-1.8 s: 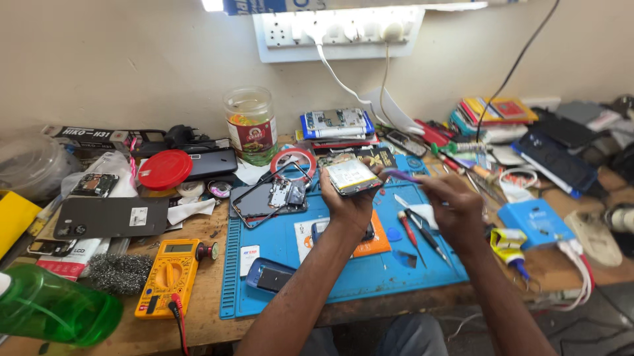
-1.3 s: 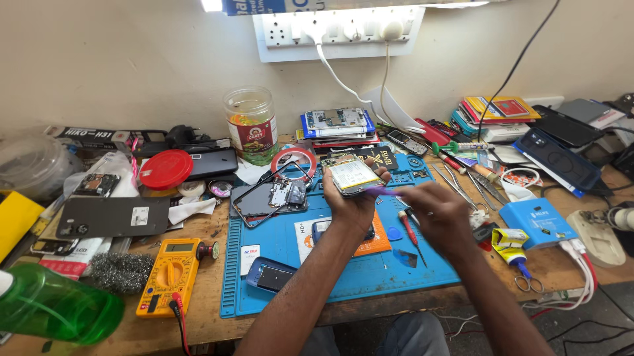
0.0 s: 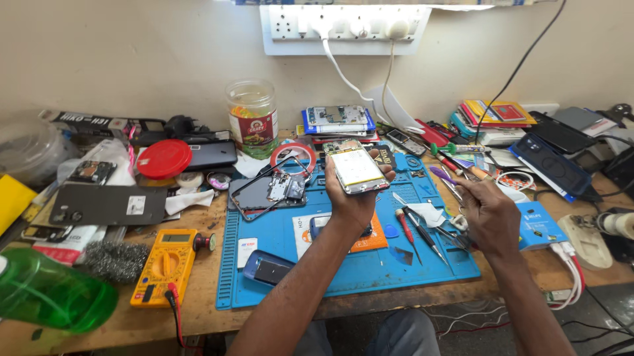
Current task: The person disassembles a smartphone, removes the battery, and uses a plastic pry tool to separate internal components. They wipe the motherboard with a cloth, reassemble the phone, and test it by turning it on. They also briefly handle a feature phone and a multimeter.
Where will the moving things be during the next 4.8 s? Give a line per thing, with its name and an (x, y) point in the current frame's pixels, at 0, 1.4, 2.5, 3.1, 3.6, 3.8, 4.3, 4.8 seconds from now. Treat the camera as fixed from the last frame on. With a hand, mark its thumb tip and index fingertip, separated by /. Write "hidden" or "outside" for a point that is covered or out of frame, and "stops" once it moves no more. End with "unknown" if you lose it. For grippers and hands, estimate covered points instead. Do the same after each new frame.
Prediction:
opened smartphone: (357, 169) (394, 172) (392, 175) (370, 166) (376, 174) (378, 178) (390, 181) (392, 183)
white phone battery with yellow edges: (356, 167) (392, 180) (393, 182) (374, 173) (379, 179) (381, 184) (393, 187) (395, 189)
purple-handled brush: (444, 177) (444, 197) stops
black-handled pry tool: hidden hidden hidden hidden (473, 240) (473, 224) (482, 206) (470, 204)
left hand: (325, 158)/(364, 146) (366, 162)/(402, 161) (367, 161)/(409, 156) (341, 153)/(373, 140) (353, 158)/(382, 146) (355, 165)/(383, 154) (360, 164)/(400, 156) (364, 165)/(408, 160)
right hand: (459, 192)/(456, 180) (418, 162)/(420, 128) (420, 196)/(425, 177) (440, 232)/(439, 223) (476, 244)/(467, 227) (477, 225)/(476, 214) (471, 207)/(470, 196) (439, 204)/(441, 199)

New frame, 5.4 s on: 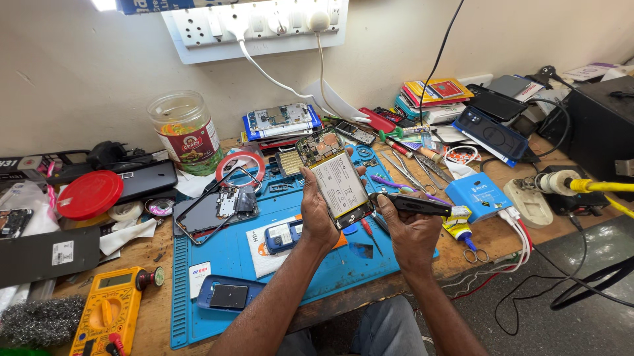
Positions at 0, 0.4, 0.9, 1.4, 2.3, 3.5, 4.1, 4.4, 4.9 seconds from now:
opened smartphone: (335, 179) (334, 180) (337, 183) (341, 183) (305, 168) (310, 166) (254, 151) (289, 157) (318, 168)
white phone battery with yellow edges: (339, 185) (338, 186) (342, 189) (345, 190) (311, 173) (316, 173) (263, 156) (297, 163) (322, 175)
black-handled pry tool: (416, 205) (407, 212) (405, 212) (415, 194) (417, 184) stops
left hand: (300, 168)/(346, 150) (300, 171)/(333, 149) (304, 172)/(351, 156) (307, 174)/(352, 161) (269, 164)/(317, 143) (271, 163)/(315, 141) (214, 161)/(244, 125) (250, 160)/(287, 131) (278, 160)/(328, 142)
right hand: (382, 200)/(390, 198) (379, 203)/(387, 202) (379, 201)/(388, 205) (394, 192)/(390, 194) (393, 221)/(392, 213) (404, 212)/(400, 201) (394, 193)/(387, 185) (401, 196)/(395, 185) (374, 185)/(369, 175)

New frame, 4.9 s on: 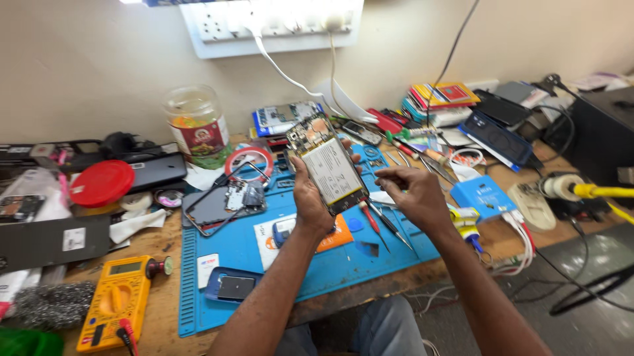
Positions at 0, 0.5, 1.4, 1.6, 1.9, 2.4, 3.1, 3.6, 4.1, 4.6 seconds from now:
opened smartphone: (328, 164) (331, 167) (340, 176) (357, 182) (353, 182) (347, 181) (351, 185) (332, 170) (323, 173) (369, 166)
white phone battery with yellow edges: (332, 171) (335, 173) (343, 181) (356, 188) (352, 188) (349, 186) (355, 173) (379, 182) (383, 184) hidden
left hand: (290, 155)/(339, 139) (293, 156)/(345, 144) (310, 159)/(357, 157) (325, 163)/(365, 160) (324, 160)/(372, 166) (319, 165)/(364, 164) (323, 163)/(364, 166) (300, 154)/(342, 145) (289, 157)/(326, 144) (348, 193)/(346, 153)
right hand: (382, 183)/(377, 173) (372, 197)/(366, 182) (364, 212)/(349, 204) (375, 201)/(365, 190) (366, 216)/(354, 201) (365, 223)/(352, 213) (385, 189)/(366, 180) (391, 193)/(385, 185) (353, 131)/(353, 113) (384, 216)/(384, 167)

